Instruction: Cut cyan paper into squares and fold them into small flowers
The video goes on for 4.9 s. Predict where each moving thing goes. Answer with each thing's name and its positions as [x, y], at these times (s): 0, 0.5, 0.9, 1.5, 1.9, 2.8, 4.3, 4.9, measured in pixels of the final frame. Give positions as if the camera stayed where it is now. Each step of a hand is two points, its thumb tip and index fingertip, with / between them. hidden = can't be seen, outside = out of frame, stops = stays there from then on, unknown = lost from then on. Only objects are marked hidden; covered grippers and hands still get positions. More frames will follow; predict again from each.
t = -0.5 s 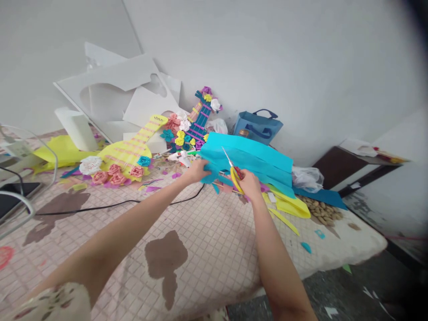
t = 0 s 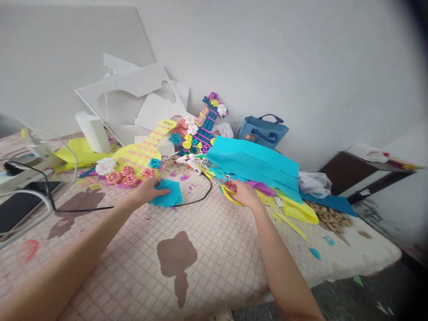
yellow-handled scissors: [226, 189] [222, 197] stops
stack of cyan paper squares: [196, 183] [167, 193] stops
single cyan paper square: hidden hidden hidden hidden [168, 188] [180, 210] [182, 220] [182, 220]
right hand: [225, 192]/[230, 188] [225, 200]/[228, 195] [216, 192]/[216, 191] [188, 212]/[186, 212] [188, 205]/[188, 200] [193, 218]/[187, 214] [194, 226]/[192, 227] [192, 226]/[191, 227]

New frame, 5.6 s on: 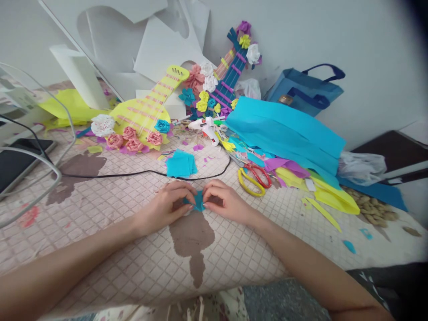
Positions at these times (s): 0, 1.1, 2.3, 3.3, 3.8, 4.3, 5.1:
right hand: [206, 205]/[206, 206] [206, 207]/[206, 208] [205, 207]/[206, 207] [206, 206]/[205, 207] [204, 209]/[205, 208] [202, 214]/[204, 207] [204, 206]/[204, 206]

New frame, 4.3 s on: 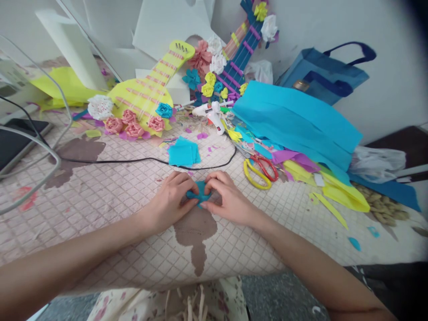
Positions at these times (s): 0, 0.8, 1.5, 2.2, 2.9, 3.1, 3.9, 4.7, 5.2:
right hand: [204, 204]/[207, 197] [207, 196]/[207, 196] [206, 195]/[206, 196] [207, 196]/[205, 197] [208, 198]/[205, 193] [207, 198]/[204, 193] [204, 197]/[205, 197] [207, 197]/[205, 193] [213, 188]/[211, 186]

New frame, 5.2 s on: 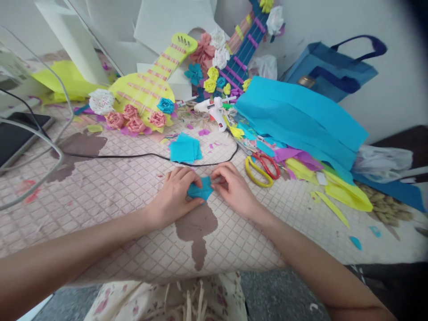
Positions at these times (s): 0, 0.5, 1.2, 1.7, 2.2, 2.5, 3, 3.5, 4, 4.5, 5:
single cyan paper square: [201, 188] [200, 189] [202, 193] [200, 173] [203, 189] [199, 192] [197, 185] [200, 189] [201, 192] stops
left hand: [202, 198]/[198, 189] [198, 193]/[198, 178] [201, 186]/[201, 172] [198, 180]/[193, 177] [200, 183]/[200, 176] [195, 185]/[197, 173] [194, 196]/[195, 178] [184, 194]/[186, 199] [188, 195]/[192, 200] [193, 194]/[193, 197] [195, 194]/[194, 196]
right hand: [214, 185]/[212, 183] [209, 182]/[206, 175] [209, 182]/[210, 181] [211, 171]/[216, 174] [206, 179]/[209, 170] [211, 186]/[207, 183] [207, 190]/[204, 189] [217, 193]/[209, 194] [215, 194]/[210, 196] [208, 195]/[211, 195] [211, 195]/[212, 195]

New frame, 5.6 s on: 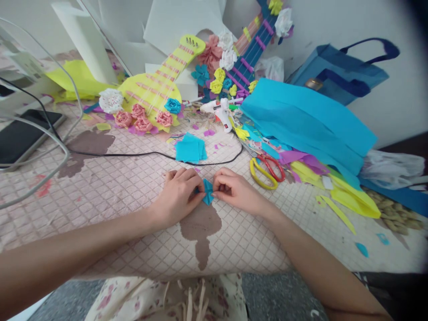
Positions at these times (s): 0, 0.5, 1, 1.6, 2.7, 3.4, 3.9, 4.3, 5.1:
right hand: [214, 194]/[218, 196] [215, 194]/[218, 195] [216, 194]/[216, 195] [214, 201]/[214, 197] [209, 196]/[212, 194] [206, 203]/[212, 195] [218, 190]/[217, 190] [220, 191]/[217, 191] [221, 198]/[217, 196]

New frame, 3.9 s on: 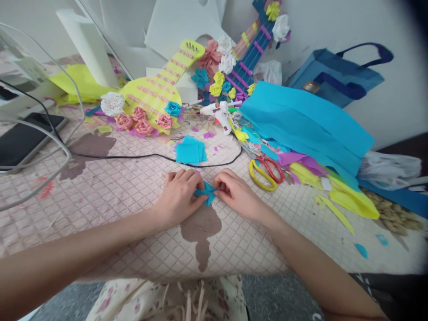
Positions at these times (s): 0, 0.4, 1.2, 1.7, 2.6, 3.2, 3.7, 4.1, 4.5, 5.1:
single cyan paper square: [207, 193] [207, 192] [206, 194] [208, 189] [204, 176] [218, 170] [213, 168] [212, 167] [213, 167] [210, 176]
left hand: [204, 194]/[201, 191] [199, 193]/[201, 191] [199, 199]/[201, 197] [202, 191]/[200, 192] [205, 179]/[197, 182] [222, 164]/[208, 171] [213, 161]/[203, 170] [217, 167]/[205, 168] [216, 169]/[203, 169] [210, 158]/[206, 167]
right hand: [217, 192]/[217, 191] [220, 192]/[217, 192] [221, 200]/[216, 197] [220, 193]/[219, 192] [210, 182]/[214, 181] [228, 162]/[228, 171] [236, 161]/[230, 166] [222, 170]/[225, 173] [218, 174]/[222, 176] [221, 172]/[223, 175]

